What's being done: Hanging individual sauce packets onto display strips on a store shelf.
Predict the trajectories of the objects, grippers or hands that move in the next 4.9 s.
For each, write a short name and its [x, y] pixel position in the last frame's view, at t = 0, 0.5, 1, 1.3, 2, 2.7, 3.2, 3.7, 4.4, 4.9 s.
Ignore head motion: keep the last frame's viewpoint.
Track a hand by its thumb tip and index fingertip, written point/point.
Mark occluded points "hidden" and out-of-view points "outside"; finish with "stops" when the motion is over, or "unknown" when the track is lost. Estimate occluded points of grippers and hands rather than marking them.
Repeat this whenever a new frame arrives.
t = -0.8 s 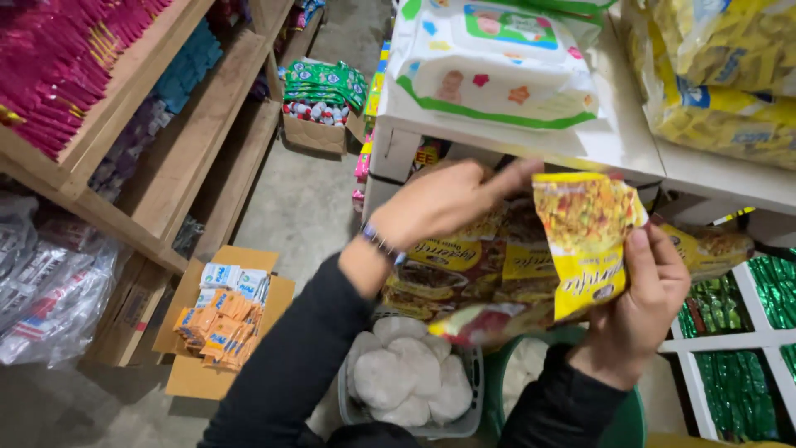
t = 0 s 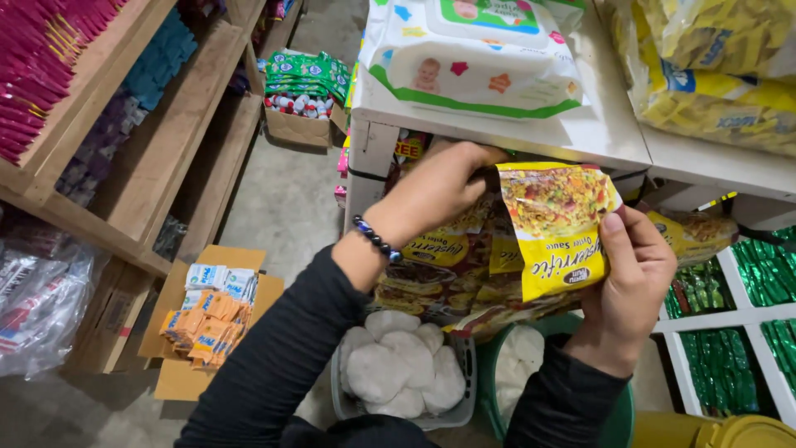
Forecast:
strip of yellow oyster sauce packets: [557, 231] [551, 233] [553, 220] [549, 225] [547, 244] [546, 238] [513, 232] [503, 234] [484, 238] [476, 230]
left hand: [481, 186]/[495, 165] [481, 192]/[500, 163] [483, 185]/[488, 168] [480, 179]/[501, 166] [576, 193]/[504, 203] [577, 189]/[539, 188] [479, 204]/[499, 185] [466, 202]/[487, 166] [453, 209]/[458, 180] [463, 298]/[429, 270]
right hand: [614, 217]/[605, 205] [601, 214]/[615, 196] [600, 200]/[611, 188] [593, 203]/[602, 192] [591, 210]/[611, 181] [589, 191]/[600, 177] [560, 182]/[558, 171] [536, 191]/[545, 186] [473, 195]/[481, 186] [466, 222]/[493, 174]

